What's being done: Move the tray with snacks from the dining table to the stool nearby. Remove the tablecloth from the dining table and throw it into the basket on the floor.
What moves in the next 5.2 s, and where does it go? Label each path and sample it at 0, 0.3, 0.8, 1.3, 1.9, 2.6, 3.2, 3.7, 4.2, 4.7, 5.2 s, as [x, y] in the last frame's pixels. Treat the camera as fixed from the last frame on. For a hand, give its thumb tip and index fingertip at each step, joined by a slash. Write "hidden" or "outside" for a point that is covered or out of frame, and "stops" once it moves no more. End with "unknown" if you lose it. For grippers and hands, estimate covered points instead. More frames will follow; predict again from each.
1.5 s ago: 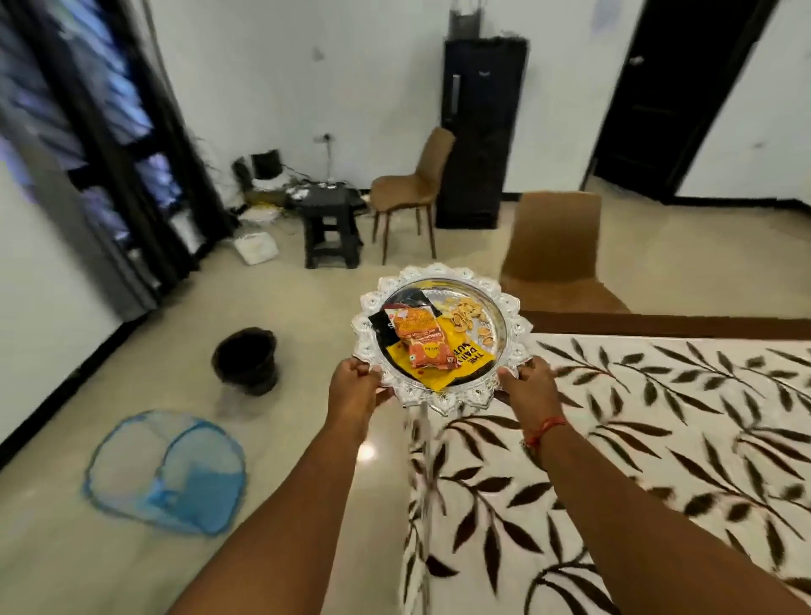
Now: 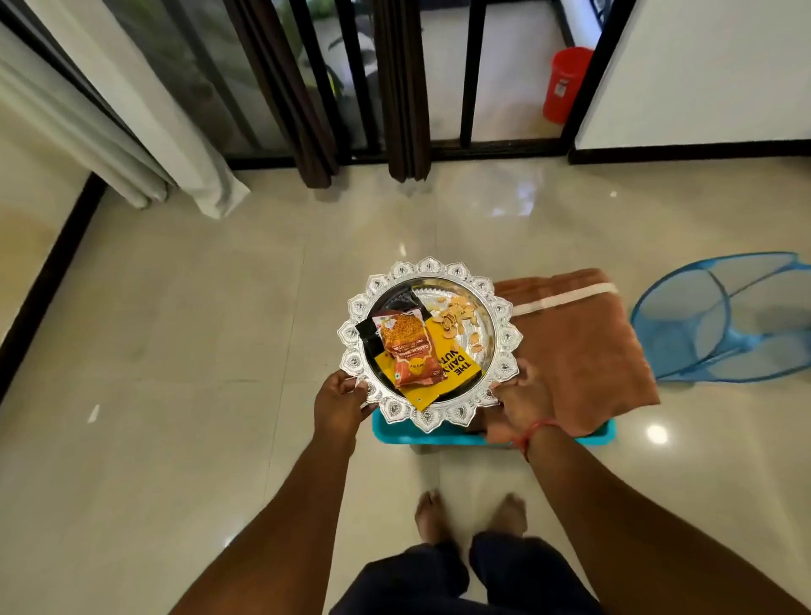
ornate silver tray with snacks: [430, 344] [415, 345] [416, 350] [423, 354] [456, 360] hidden hidden hidden hidden hidden hidden
left hand: [365, 389]/[362, 374] [361, 398]/[356, 381] [366, 401]/[356, 387] [361, 382]/[338, 373] [725, 387]/[739, 298] unknown
right hand: [490, 393]/[503, 368] [478, 391]/[491, 368] [469, 399]/[483, 375] [476, 390]/[492, 371] [769, 402]/outside unknown

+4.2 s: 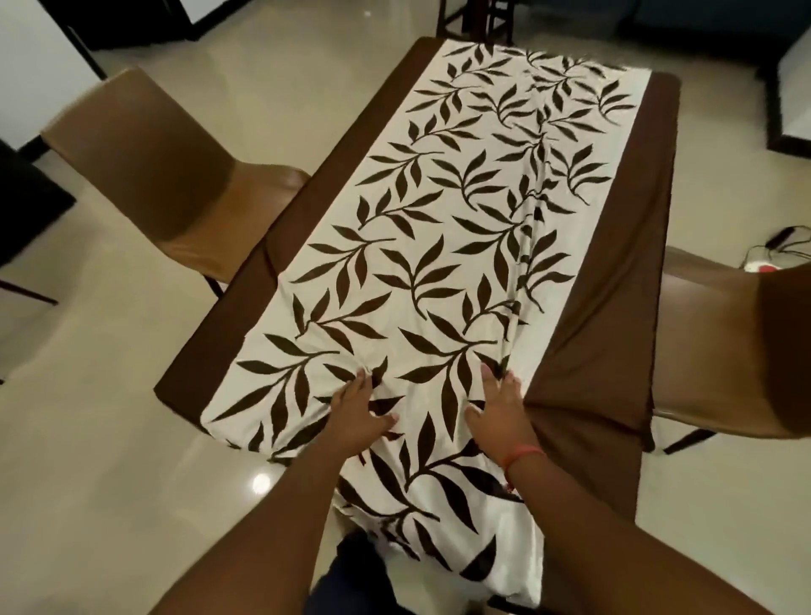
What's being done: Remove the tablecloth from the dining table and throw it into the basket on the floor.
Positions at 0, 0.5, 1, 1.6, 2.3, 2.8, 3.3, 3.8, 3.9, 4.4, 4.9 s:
white and brown leaf-patterned tablecloth: [463, 260] [416, 259] [425, 250] [487, 219] [511, 159] [492, 165] [496, 174] [477, 246] [476, 243] [467, 211] [463, 212]
left hand: [397, 409]/[368, 370] [389, 354]/[405, 346] [420, 365]/[444, 287] [505, 195]/[498, 183] [505, 303]/[496, 144] [473, 130]/[472, 120] [475, 167]/[433, 111] [450, 230]/[460, 163] [442, 214]/[445, 177] [439, 189]/[481, 198] [432, 258]/[433, 261]
right hand: [466, 403]/[486, 364] [382, 373]/[400, 335] [432, 307]/[429, 289] [499, 257]/[530, 205] [510, 145]/[505, 134] [481, 178]/[533, 88] [522, 162]/[522, 124] [432, 153]/[423, 213] [426, 121]/[445, 177] [460, 184]/[488, 164] [473, 159]/[524, 132]

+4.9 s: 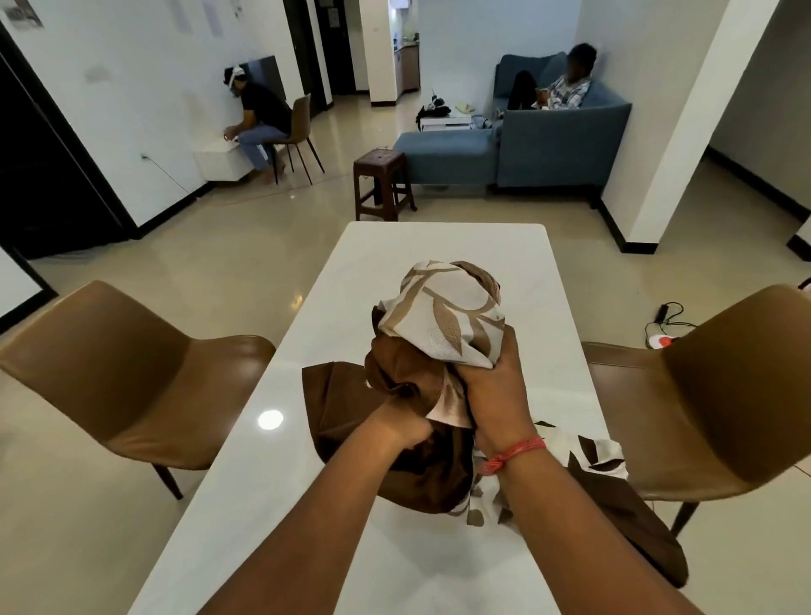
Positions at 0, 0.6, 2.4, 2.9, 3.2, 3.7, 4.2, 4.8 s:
white and brown leaf-patterned tablecloth: [433, 368] [430, 358] [430, 382] [311, 607] outside outside outside outside
left hand: [424, 414]/[423, 414] [425, 337]/[426, 320] [364, 361]/[383, 371] unknown
right hand: [443, 342]/[470, 315] [432, 346]/[407, 313] [436, 356]/[414, 348] unknown

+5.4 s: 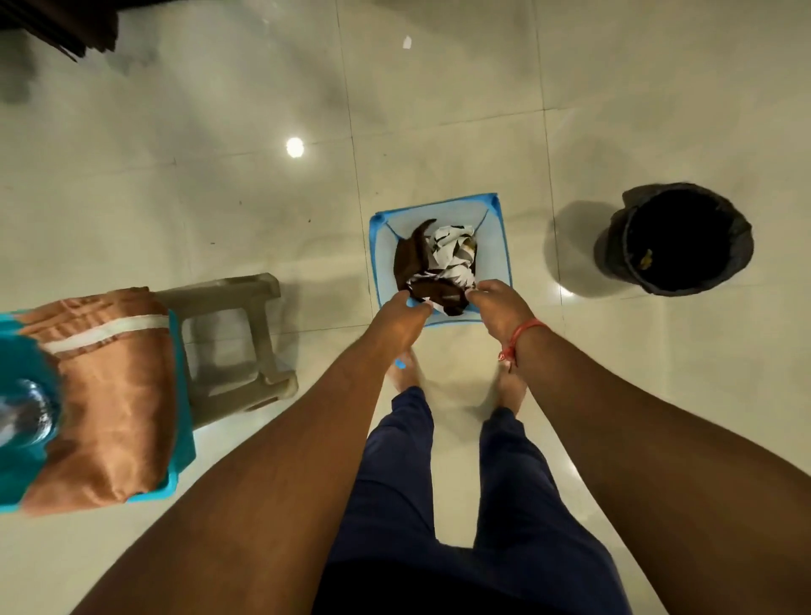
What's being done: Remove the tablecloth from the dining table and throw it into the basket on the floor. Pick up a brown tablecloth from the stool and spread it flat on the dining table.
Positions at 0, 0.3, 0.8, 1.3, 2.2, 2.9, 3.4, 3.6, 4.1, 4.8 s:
orange-brown tablecloth with white stripe: [104, 399] [104, 399] [104, 399] [80, 425] [141, 391] [78, 490] outside outside outside outside
left hand: [428, 302]/[412, 295] [441, 343]/[411, 330] [91, 588]/[33, 570] outside [82, 472]/[92, 469] outside outside outside unknown
right hand: [468, 292]/[465, 294] [463, 323]/[471, 339] [154, 436]/[171, 379] [3, 502]/[42, 434] [76, 357]/[93, 337] outside outside outside unknown

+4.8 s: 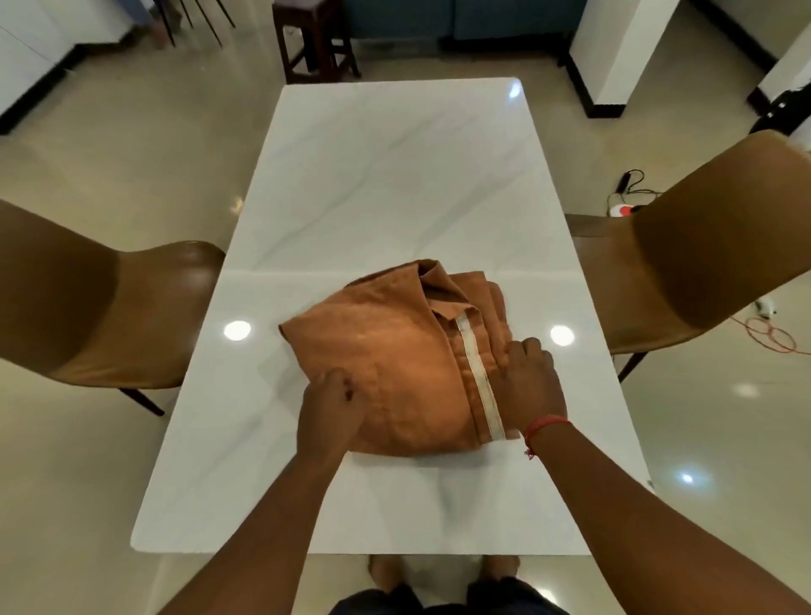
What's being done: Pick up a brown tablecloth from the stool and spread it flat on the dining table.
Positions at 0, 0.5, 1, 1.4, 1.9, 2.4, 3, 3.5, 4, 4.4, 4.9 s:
orange-brown tablecloth with white stripe: [405, 361] [424, 341] [430, 353] [417, 321] [447, 310] [468, 324] [480, 350] [481, 340] [481, 344] [462, 308] [443, 311]
left hand: [357, 381]/[354, 390] [456, 346]/[432, 310] [420, 297]/[420, 286] [378, 210]/[365, 241] [339, 188]/[315, 187] [344, 187]/[323, 168] [431, 247]/[412, 229] [416, 170]/[435, 216] [429, 214]/[427, 209] [246, 143]/[257, 130] [285, 173]/[273, 151]
right hand: [490, 368]/[508, 357] [463, 339]/[458, 340] [484, 279]/[470, 282] [412, 187]/[371, 148] [473, 230]/[490, 225] [478, 199]/[480, 183] [467, 196]/[453, 246] [446, 169]/[456, 179] [450, 220]/[456, 214] [521, 182]/[527, 189] [502, 143]/[513, 136]

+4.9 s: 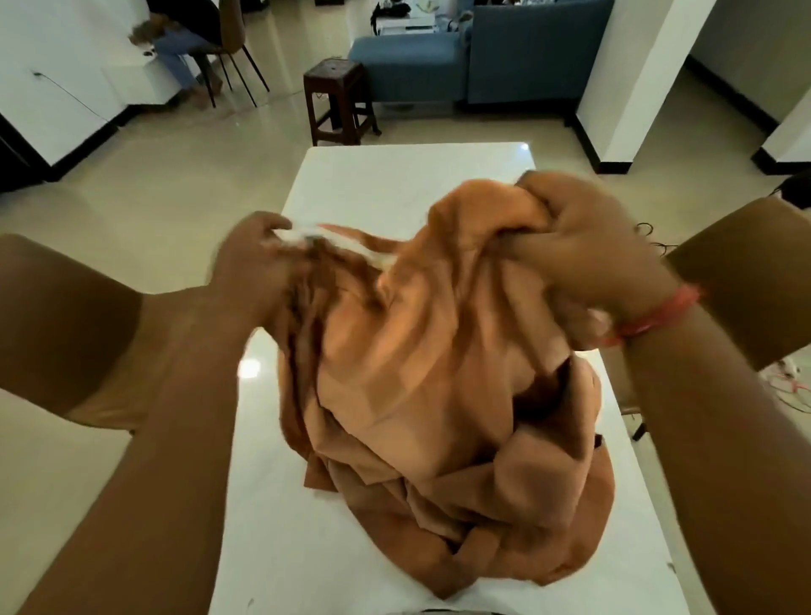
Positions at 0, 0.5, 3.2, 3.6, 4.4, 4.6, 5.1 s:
orange-brown tablecloth with white stripe: [446, 387] [455, 413] [397, 243] [384, 313] [392, 388] [400, 414] [411, 450]
left hand: [302, 247]/[293, 226] [316, 243]/[320, 248] [247, 318]/[248, 304] [209, 490]/[231, 453] outside/[262, 568] outside/[298, 570] outside
right hand: [503, 233]/[513, 228] [516, 335]/[499, 320] [552, 300]/[541, 286] [533, 456]/[521, 453] outside/[587, 603] outside outside

